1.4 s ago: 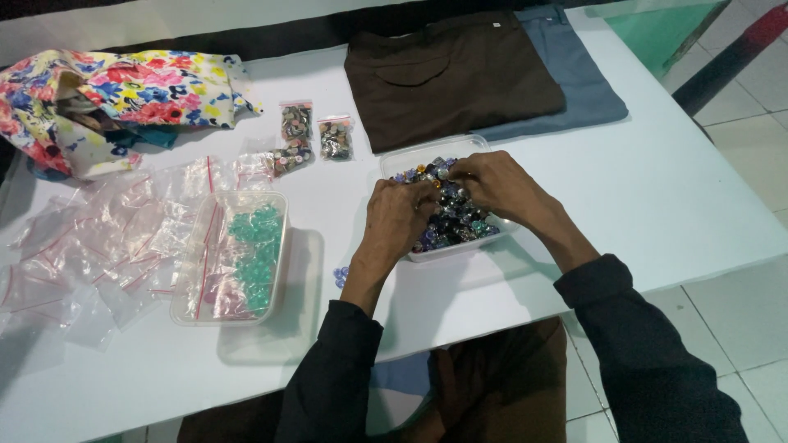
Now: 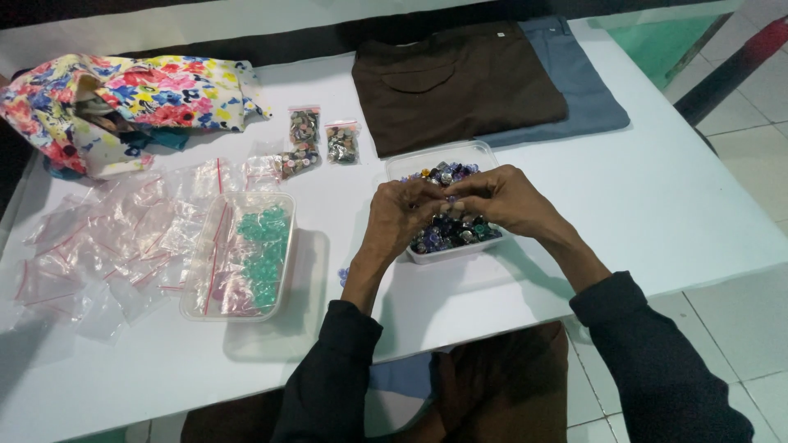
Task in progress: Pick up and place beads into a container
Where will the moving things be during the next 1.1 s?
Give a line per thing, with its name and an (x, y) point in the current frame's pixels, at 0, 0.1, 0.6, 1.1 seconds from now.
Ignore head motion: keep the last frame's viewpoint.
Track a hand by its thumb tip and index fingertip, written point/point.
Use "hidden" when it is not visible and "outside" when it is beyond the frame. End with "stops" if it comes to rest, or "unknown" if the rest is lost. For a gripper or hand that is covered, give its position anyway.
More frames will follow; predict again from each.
small purple bead: (451, 198) (447, 201) (391, 238) (358, 293)
left hand: (450, 206)/(450, 196) (445, 202)/(449, 193) (390, 240)/(384, 229) (352, 301)/(351, 294)
right hand: (457, 208)/(443, 191) (459, 204)/(446, 188) (399, 245)/(391, 229) (369, 297)/(362, 289)

